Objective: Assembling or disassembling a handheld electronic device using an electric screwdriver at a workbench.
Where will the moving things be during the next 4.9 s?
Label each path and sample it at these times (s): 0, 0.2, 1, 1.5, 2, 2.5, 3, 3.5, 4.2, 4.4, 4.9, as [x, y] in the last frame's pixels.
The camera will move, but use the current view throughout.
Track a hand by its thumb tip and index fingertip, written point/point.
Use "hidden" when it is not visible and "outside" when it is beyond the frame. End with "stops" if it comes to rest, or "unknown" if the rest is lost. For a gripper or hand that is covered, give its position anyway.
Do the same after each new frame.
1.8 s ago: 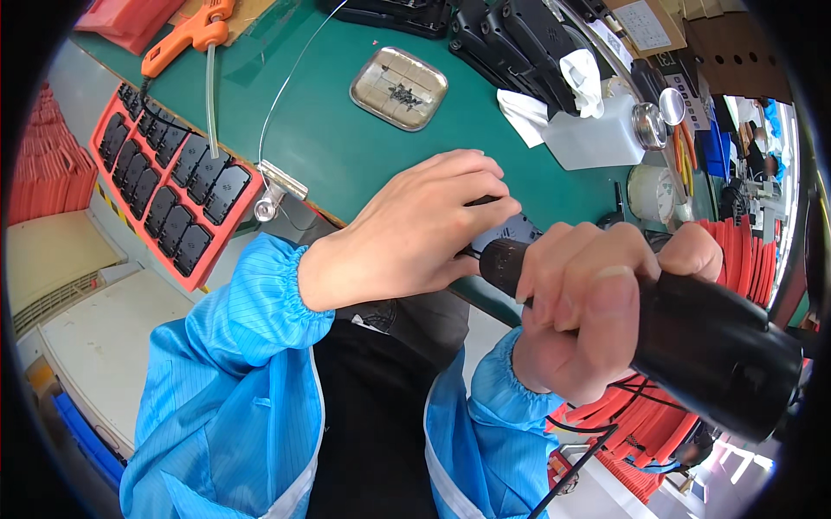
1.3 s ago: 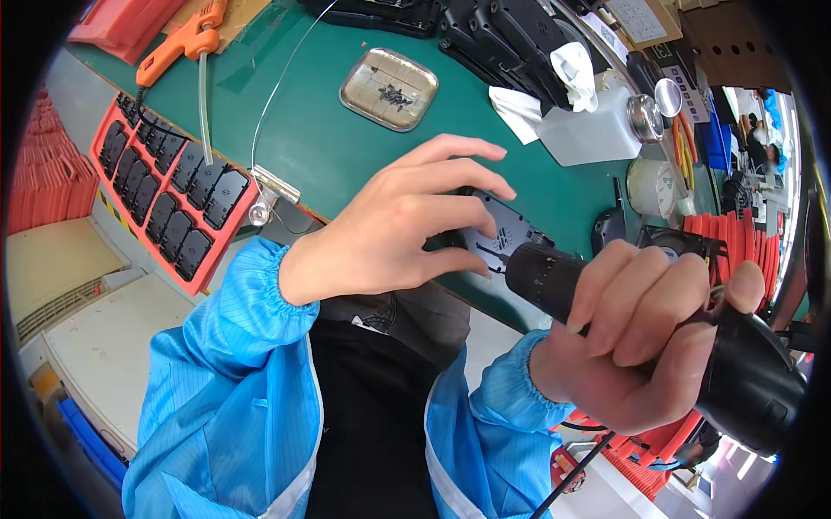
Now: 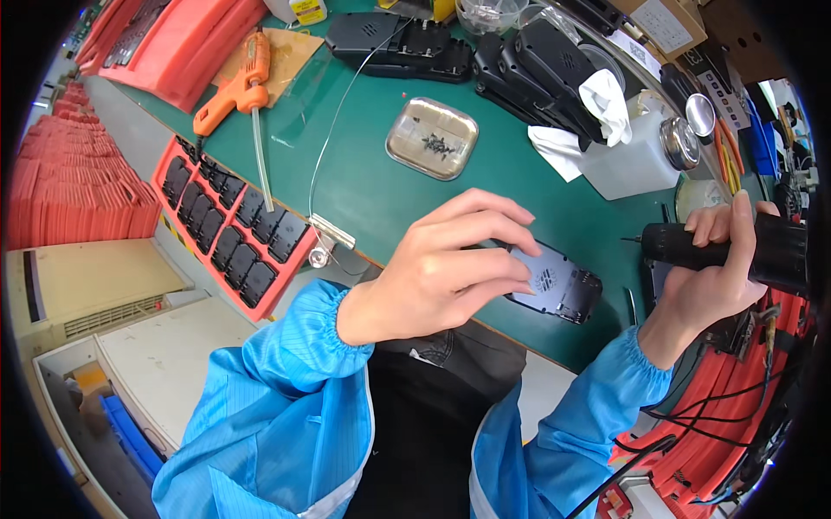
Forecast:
black electric screwdriver: [727, 249] [723, 252] [747, 228] [724, 186] stops
handheld device body with display: [539, 288] [539, 288] [539, 288] [520, 283] [561, 265] [501, 241] [530, 247] [521, 252] [512, 245] [514, 246] [513, 275]
black device back cover: [545, 280] [545, 280] [545, 280] [529, 275] [524, 256] [519, 238] [544, 244] [545, 251] [547, 244] [547, 246] [565, 246]
left hand: [513, 292]/[519, 277] [497, 271]/[503, 253] [500, 296]/[553, 237] [525, 318]/[544, 213] [543, 265]/[541, 209] [551, 313]/[530, 210] [552, 313]/[535, 210] [555, 311]/[537, 215] [553, 306]/[532, 217] [549, 315]/[540, 220] [526, 322]/[532, 208]
right hand: [739, 197]/[753, 191] [739, 202]/[754, 194] [731, 176]/[750, 182] [531, 325]/[574, 297] [532, 320]/[551, 287] [520, 342]/[541, 306] [526, 333]/[540, 311] [537, 327]/[551, 310] [535, 334]/[548, 316] [533, 332]/[550, 315] [568, 315]/[587, 306]

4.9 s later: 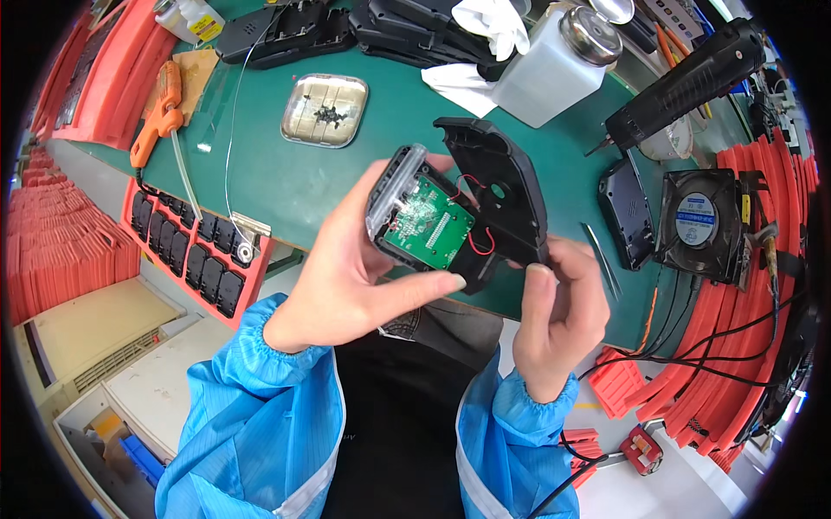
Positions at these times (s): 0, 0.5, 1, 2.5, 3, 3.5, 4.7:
black electric screwdriver: [683, 88] [683, 88] [683, 88] [522, 199] [467, 198] [552, 249] [610, 246]
handheld device body with display: [431, 231] [464, 249] [478, 232] stops
black device back cover: [500, 189] [485, 203] [491, 162] stops
green circuit board: [426, 222] [450, 246] [466, 229] stops
left hand: [457, 281]/[440, 154] [427, 280]/[434, 200] [446, 268]/[457, 193] [449, 268]/[449, 194] [448, 266]/[452, 196] [447, 246]/[441, 201] [436, 263]/[441, 193]
right hand: [518, 266]/[539, 252] [538, 245]/[548, 224] [705, 80]/[728, 84] [636, 178]/[581, 55] [542, 125]/[503, 31] [706, 234]/[670, 88] [717, 266]/[704, 156]

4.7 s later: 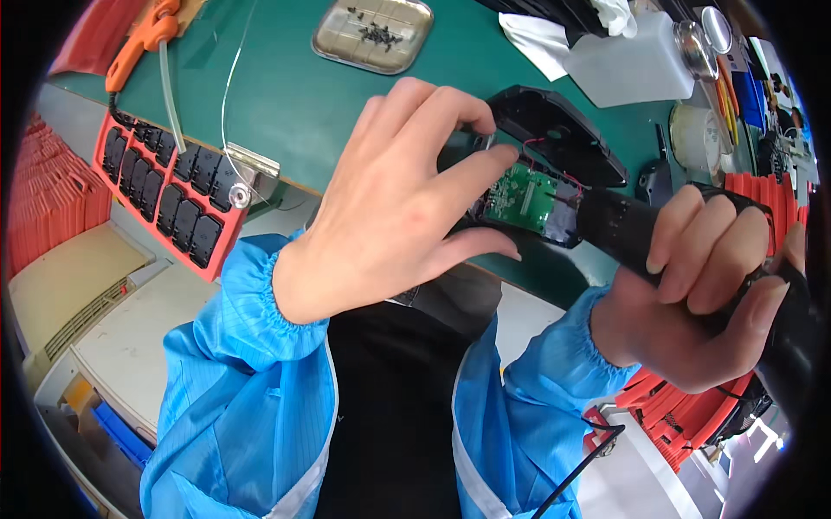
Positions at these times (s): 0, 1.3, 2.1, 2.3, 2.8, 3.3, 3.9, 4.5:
black electric screwdriver: [708, 266] [697, 249] [704, 254] [703, 258] [711, 316] [709, 327] [710, 327] [691, 311]
left hand: [476, 232]/[505, 156] [481, 237]/[510, 155] [484, 240]/[511, 158] [481, 240]/[510, 158] [504, 239]/[524, 184] [371, 83]/[382, 56] [450, 182]/[472, 116] [487, 245]/[522, 161]
right hand: [778, 308]/[788, 221] [767, 278]/[751, 222] [736, 248]/[751, 182] [729, 248]/[747, 179] unknown

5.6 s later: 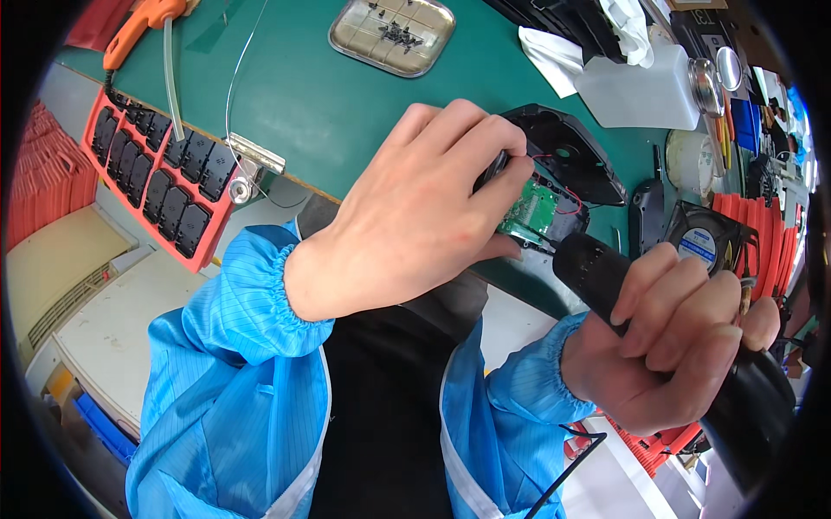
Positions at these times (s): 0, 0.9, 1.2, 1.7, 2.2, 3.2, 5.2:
black electric screwdriver: [682, 340] [696, 344] [700, 349] [693, 311] [693, 296] [690, 256] [698, 270]
left hand: [488, 247]/[529, 172] [423, 130]/[438, 108] [405, 34]/[421, 7] [479, 258]/[525, 208] [484, 241]/[530, 203] stops
right hand: [732, 350]/[747, 301] [747, 415]/[778, 352] [740, 402]/[768, 347] [751, 358]/[716, 370] [738, 383]/[722, 380] [742, 311]/[729, 318] [748, 343]/[732, 337]

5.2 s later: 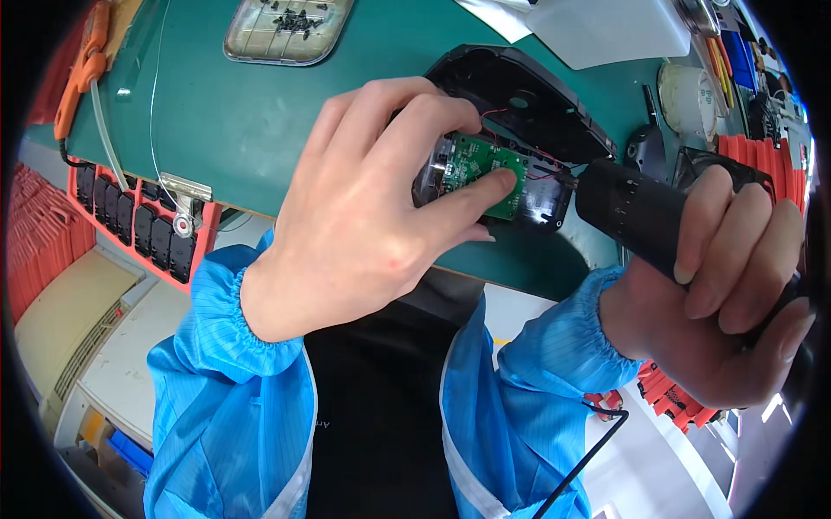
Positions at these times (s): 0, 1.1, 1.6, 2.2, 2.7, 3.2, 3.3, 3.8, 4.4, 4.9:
black electric screwdriver: [714, 249] [708, 236] [713, 241] [730, 281] [733, 388] [704, 367] [700, 365] [687, 394] [690, 385] [703, 399]
left hand: [452, 232]/[497, 180] [452, 236]/[496, 182] [452, 231]/[498, 178] [456, 229]/[496, 181] [379, 143]/[396, 107] [438, 228]/[495, 167] [444, 236]/[501, 189] [446, 220]/[499, 197] [451, 221]/[505, 199] [486, 250]/[506, 225]
right hand: [776, 356]/[758, 343] [785, 312]/[739, 316] [795, 277]/[771, 254] unknown

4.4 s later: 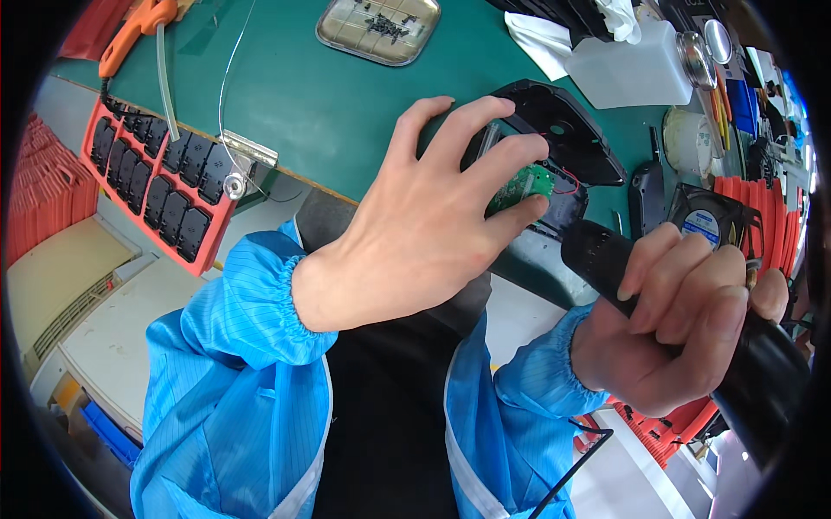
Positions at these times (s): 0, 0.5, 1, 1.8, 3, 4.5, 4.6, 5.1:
black electric screwdriver: [695, 324] [705, 345] [743, 312] [745, 148] stops
handheld device body with display: [532, 195] [532, 195] [532, 195] [516, 187] [510, 194] [517, 201] stops
green circuit board: [522, 188] [522, 188] [522, 188] [511, 185] [513, 181] [542, 138] [544, 137] [556, 140]
left hand: [485, 222]/[533, 208] [516, 247]/[539, 224] [383, 61]/[405, 17] [440, 246]/[491, 218] [439, 244]/[483, 213] [495, 138]/[486, 122] [496, 138]/[487, 122] [510, 142]/[500, 121]
right hand: [732, 319]/[760, 239] [755, 405]/[786, 345] [785, 325]/[795, 301] [542, 237]/[555, 206] [543, 231]/[554, 198] [662, 52]/[689, 72] [661, 49]/[687, 72] [644, 1]/[670, 21]

